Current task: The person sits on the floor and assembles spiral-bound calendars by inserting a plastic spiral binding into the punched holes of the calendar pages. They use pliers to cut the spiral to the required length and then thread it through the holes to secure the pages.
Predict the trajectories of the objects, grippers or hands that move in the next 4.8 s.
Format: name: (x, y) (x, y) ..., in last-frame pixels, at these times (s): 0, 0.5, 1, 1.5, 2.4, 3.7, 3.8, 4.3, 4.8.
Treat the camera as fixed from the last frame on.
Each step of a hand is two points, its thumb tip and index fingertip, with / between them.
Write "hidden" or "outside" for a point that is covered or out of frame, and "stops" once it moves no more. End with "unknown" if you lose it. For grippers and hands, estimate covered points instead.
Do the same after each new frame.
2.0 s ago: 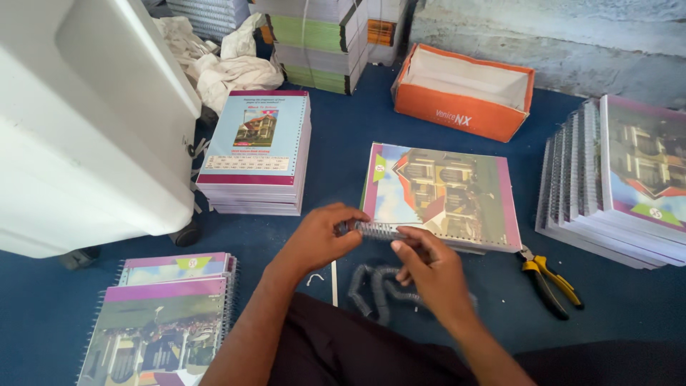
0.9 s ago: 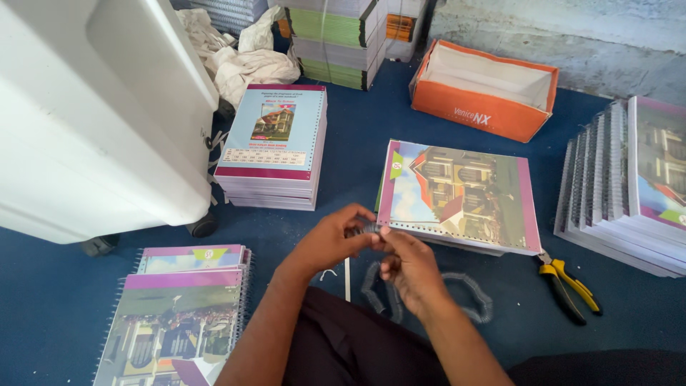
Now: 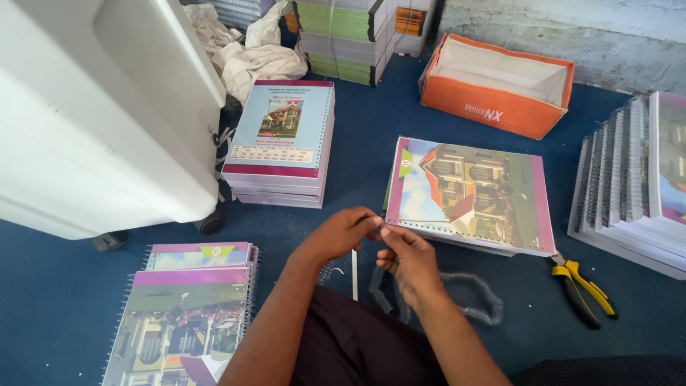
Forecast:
left hand: (377, 220)/(380, 227) (380, 219)/(377, 226) (379, 213)/(379, 230) (383, 215)/(384, 226) (385, 213)/(387, 227) (381, 220)/(378, 215) (379, 217)/(377, 218) (383, 234)/(382, 210) (370, 213)/(373, 216)

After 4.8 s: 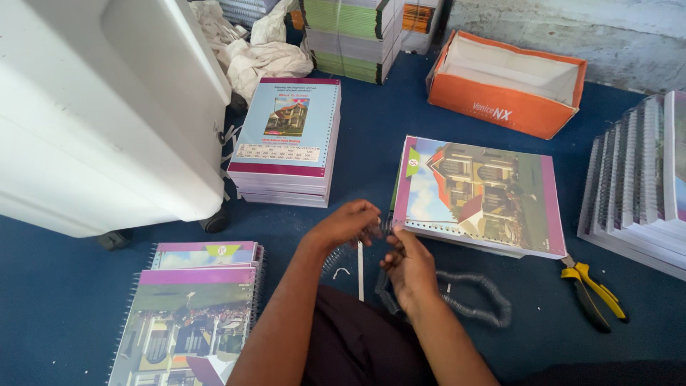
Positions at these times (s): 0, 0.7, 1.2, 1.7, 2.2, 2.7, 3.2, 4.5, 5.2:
left hand: (377, 213)/(379, 215) (397, 218)/(393, 221) (397, 217)/(391, 225) (397, 214)/(388, 227) (397, 224)/(390, 219) (385, 218)/(385, 221) (389, 228)/(384, 209) (393, 228)/(390, 215) (392, 215)/(385, 220)

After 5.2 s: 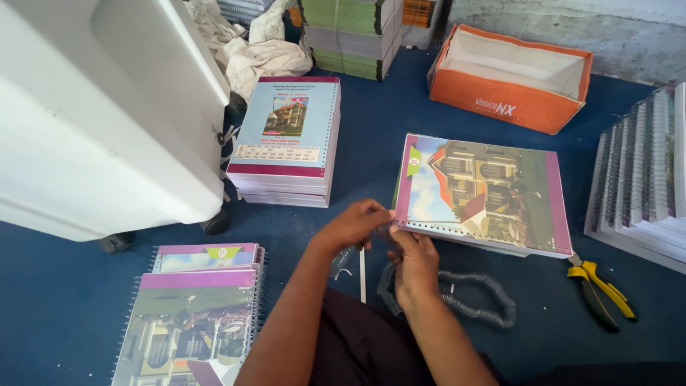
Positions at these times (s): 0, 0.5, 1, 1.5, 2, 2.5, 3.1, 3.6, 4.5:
left hand: (392, 214)/(385, 219) (388, 216)/(384, 209) (388, 230)/(388, 211) (386, 224)/(385, 210) (391, 213)/(388, 214) (396, 221)/(389, 213) (397, 219)/(389, 212) (397, 212)/(389, 212) (392, 217)/(385, 206)
right hand: (396, 227)/(400, 222) (396, 232)/(394, 226) (404, 224)/(398, 234) (410, 223)/(399, 233) (408, 224)/(398, 228) (407, 224)/(399, 227) (411, 220)/(398, 228) (402, 222)/(405, 221) (406, 222)/(397, 229)

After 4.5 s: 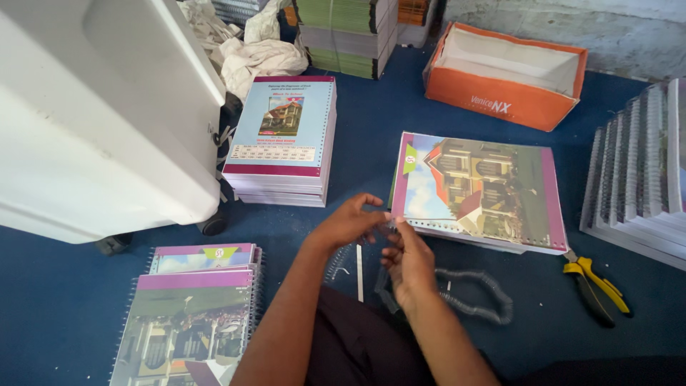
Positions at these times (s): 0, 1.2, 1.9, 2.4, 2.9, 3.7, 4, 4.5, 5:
left hand: (388, 216)/(381, 205) (391, 224)/(384, 205) (391, 221)/(386, 204) (390, 226)/(384, 202) (393, 225)/(384, 196) (389, 217)/(382, 206) (392, 229)/(381, 200) stops
right hand: (403, 221)/(394, 228) (410, 218)/(397, 230) (408, 221)/(398, 226) (411, 216)/(395, 231) (410, 216)/(393, 232) (406, 222)/(397, 222) (410, 218)/(395, 227) (419, 223)/(401, 226) (419, 217)/(398, 231)

